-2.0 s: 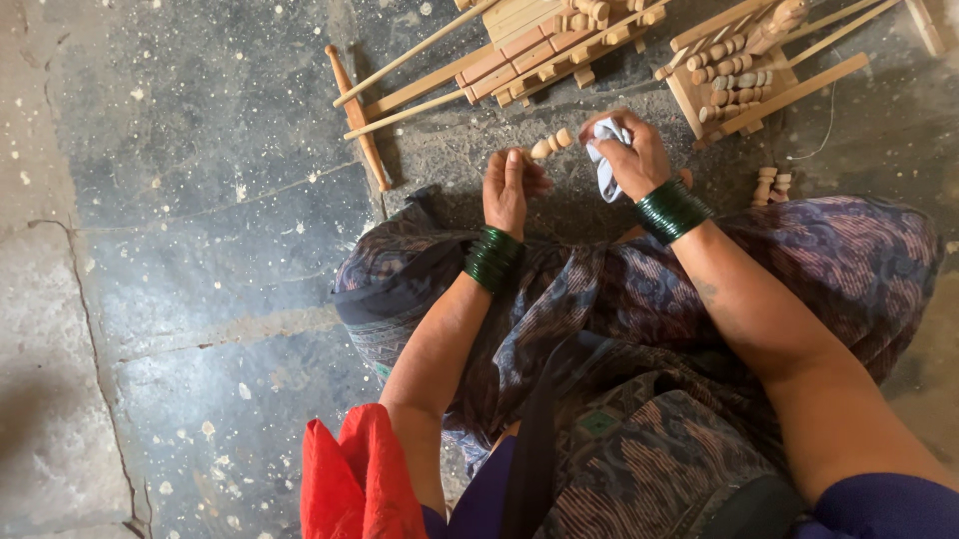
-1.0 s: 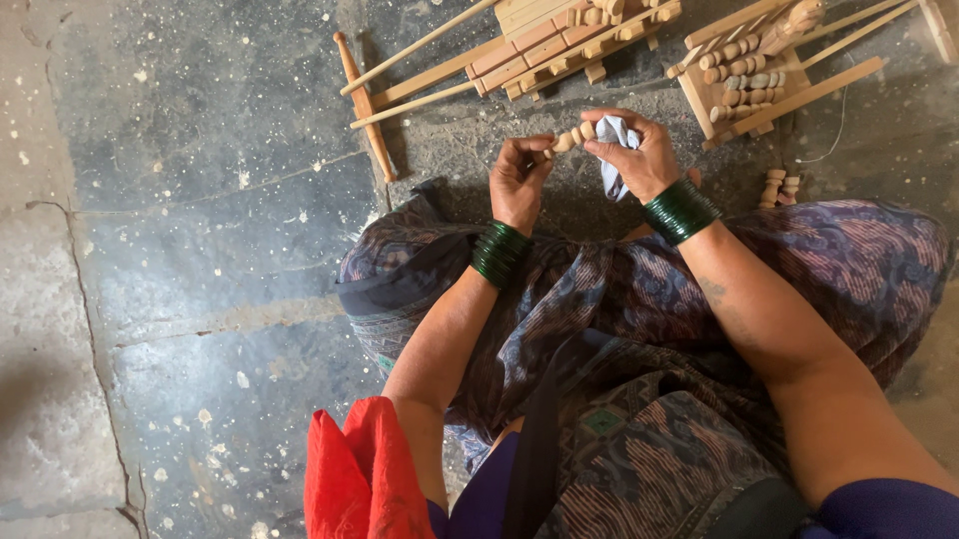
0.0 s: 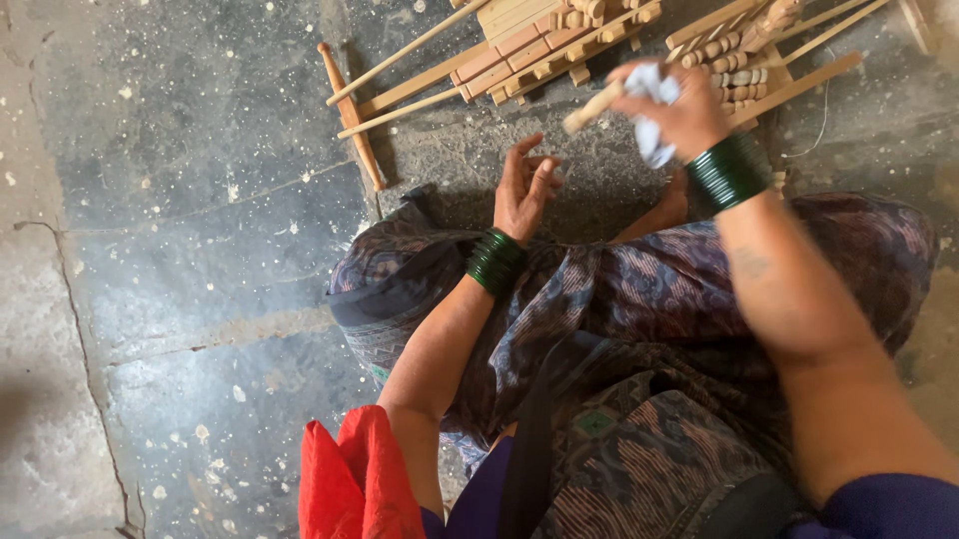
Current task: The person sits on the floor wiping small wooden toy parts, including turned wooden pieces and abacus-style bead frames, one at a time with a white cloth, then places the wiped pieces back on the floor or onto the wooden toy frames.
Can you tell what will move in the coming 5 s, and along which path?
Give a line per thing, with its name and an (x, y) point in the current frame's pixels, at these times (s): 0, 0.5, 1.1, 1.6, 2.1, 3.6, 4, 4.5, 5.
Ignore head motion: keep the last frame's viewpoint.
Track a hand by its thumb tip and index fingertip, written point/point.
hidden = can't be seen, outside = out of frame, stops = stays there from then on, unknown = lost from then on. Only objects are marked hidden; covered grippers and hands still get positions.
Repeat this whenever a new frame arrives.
white cloth: (650, 111) (801, 43) (801, 43) (774, 46) (763, 46) (741, 64) (737, 61) (640, 0) (611, 3)
turned wooden peg: (593, 106) (761, 59) (752, 68) (742, 60) (725, 57) (713, 55) stops
left hand: (545, 163)/(538, 139) (554, 179)/(561, 163) (562, 192)/(569, 176) (568, 203)/(576, 190) (569, 205)/(576, 193) (573, 208)/(581, 196) (578, 209)/(588, 197) (589, 211)/(597, 199) (592, 212)/(600, 201)
right hand: (620, 103)/(615, 83) (769, 44)/(793, 49) (775, 41)/(803, 49) (751, 39)/(781, 50) (752, 45)/(764, 39) (729, 69)/(725, 35) (731, 61)/(721, 47) (630, 11)/outside (609, 8)/outside

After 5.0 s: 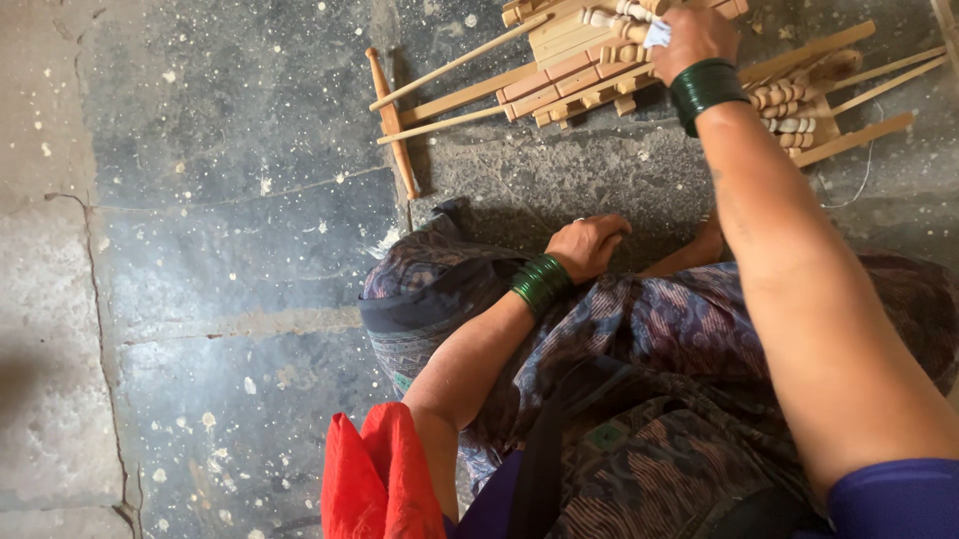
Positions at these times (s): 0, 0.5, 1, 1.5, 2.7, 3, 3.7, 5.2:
white cloth: (656, 33) (691, 149) (673, 124) (608, 172) (595, 190) (617, 173) stops
turned wooden peg: (631, 30) (630, 161) (618, 180) (591, 184) hidden hidden (591, 185) (598, 167)
left hand: (616, 238)/(625, 227) (610, 208)/(584, 158) (596, 203)/(591, 188) (583, 194)/(580, 184) (573, 185)/(576, 189) (591, 202)/(586, 194) (574, 180)/(578, 188) (583, 193)/(583, 182)
right hand: (654, 38)/(658, 22) (672, 173)/(663, 149) (687, 87)/(686, 82) (617, 200)/(598, 153) (602, 209)/(591, 173) (607, 187)/(602, 176) (601, 176)/(595, 183) (586, 200)/(587, 170)

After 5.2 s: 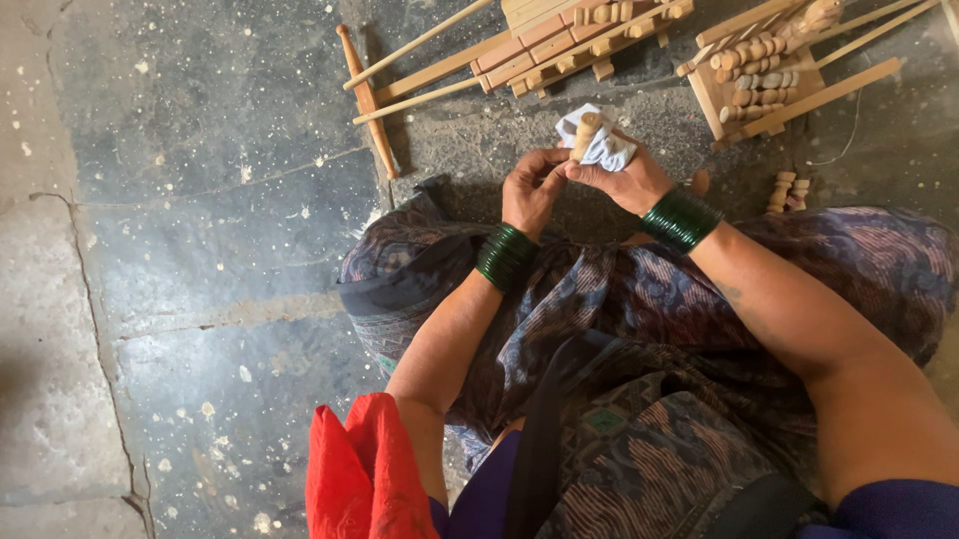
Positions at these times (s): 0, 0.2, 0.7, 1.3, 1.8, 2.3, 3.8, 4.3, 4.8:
white cloth: (598, 139) (599, 138) (599, 147) (637, 117) (612, 160) (626, 143) (795, 70) (770, 70) (731, 55)
turned wooden peg: (583, 138) (576, 141) (566, 148) (577, 139) (582, 139) (609, 119) (762, 91) (755, 85) (755, 85)
left hand: (570, 165)/(569, 154) (569, 165)/(563, 149) (564, 157)/(559, 142) (548, 156)/(550, 139) (551, 161)/(548, 146) (568, 171)/(562, 150) (574, 193)/(587, 182) (579, 195)/(592, 185) (593, 197)/(602, 188)
right hand: (570, 171)/(572, 141) (575, 170)/(578, 137) (599, 158)/(605, 140) (647, 117)/(645, 103) (605, 148)/(594, 112) (608, 129)/(602, 111) (783, 80)/(800, 52) (748, 84)/(744, 81) (719, 57)/(733, 56)

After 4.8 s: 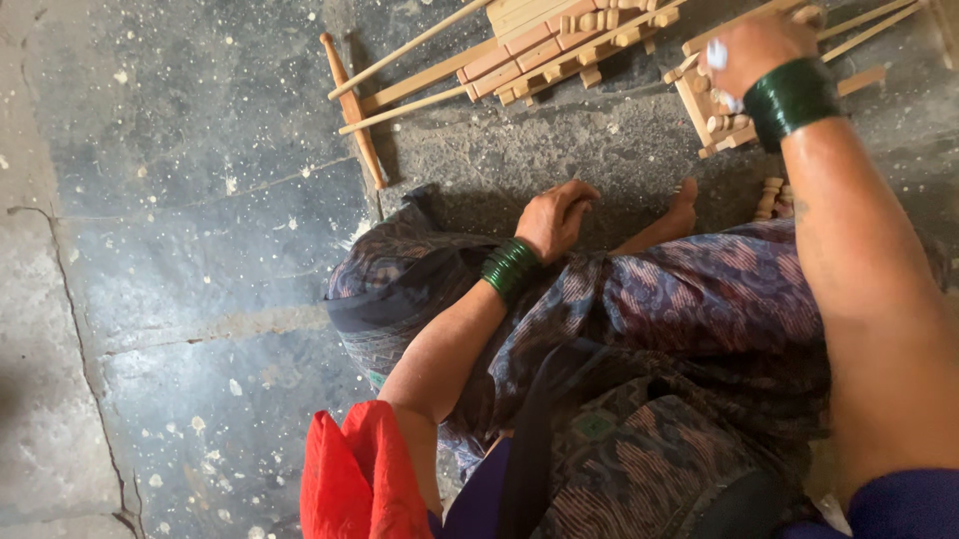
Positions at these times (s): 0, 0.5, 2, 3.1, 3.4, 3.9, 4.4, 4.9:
white cloth: (718, 58) hidden (597, 139) (598, 145) (603, 142) (614, 138) (654, 104) (605, 165)
turned wooden peg: hidden hidden (574, 164) (566, 164) (564, 162) (576, 152) (569, 134) (584, 149)
left hand: (583, 202)/(592, 193) (586, 203)/(594, 194) (563, 181)/(560, 164) (541, 169)/(560, 176) (561, 179)/(548, 161) (552, 165)/(559, 164) (543, 160)/(551, 157) (560, 169)/(557, 152)

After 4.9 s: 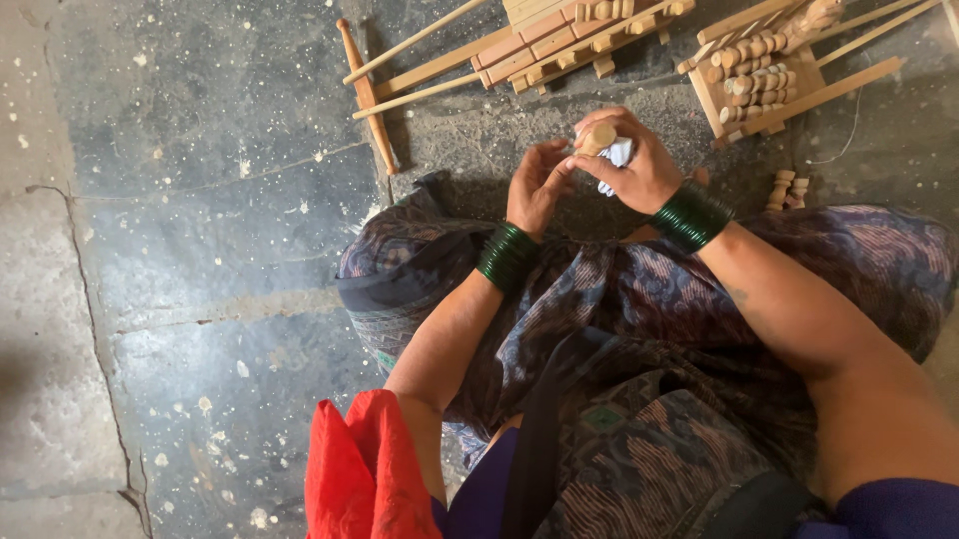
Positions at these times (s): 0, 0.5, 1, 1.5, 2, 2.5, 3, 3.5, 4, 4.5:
white cloth: (616, 156) (599, 156) (649, 116) (635, 136) (637, 136) (635, 149) (633, 150) (630, 150) (686, 90) (774, 55)
turned wooden peg: (595, 141) (573, 156) (574, 137) (591, 147) (595, 140) (604, 144) (602, 150) (598, 146) (658, 90) (754, 64)
left hand: (570, 161)/(567, 144) (582, 167)/(576, 143) (562, 162)/(556, 138) (579, 169)/(577, 148) (559, 152)/(576, 162) (571, 162)/(588, 169) (586, 174)/(584, 163) (581, 169)/(585, 166) (583, 184)/(587, 168) (582, 194)/(590, 178)
right hand: (580, 162)/(587, 139) (595, 154)/(595, 137) (616, 135)/(619, 104) (610, 132)/(605, 131) (603, 149)/(601, 123) (600, 166)/(593, 143) (595, 161)/(594, 150) (594, 156)/(591, 144) (658, 110)/(659, 89) (767, 68)/(773, 39)

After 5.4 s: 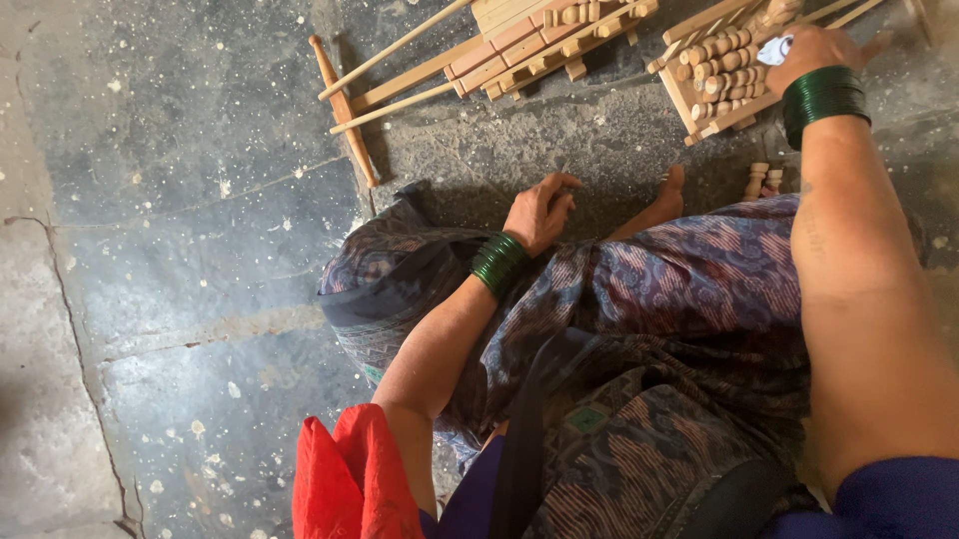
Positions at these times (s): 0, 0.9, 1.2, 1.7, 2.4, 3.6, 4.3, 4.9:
white cloth: (775, 51) outside outside outside (609, 152) (607, 180) (595, 183) (618, 117)
turned wooden peg: hidden hidden hidden outside (585, 174) (582, 180) (576, 163) (570, 147)
left hand: (565, 194)/(576, 181) (588, 208)/(596, 195) (590, 211)/(598, 198) (591, 195)/(597, 178) (571, 188)/(568, 172) (579, 193)/(579, 174) (571, 187)/(577, 177) (530, 157)/(536, 163)
right hand: (765, 64)/(775, 31) outside (620, 0)/outside outside (603, 171)/(593, 155) (599, 204)/(590, 190) (592, 190)/(578, 175) (586, 142)/(591, 112)

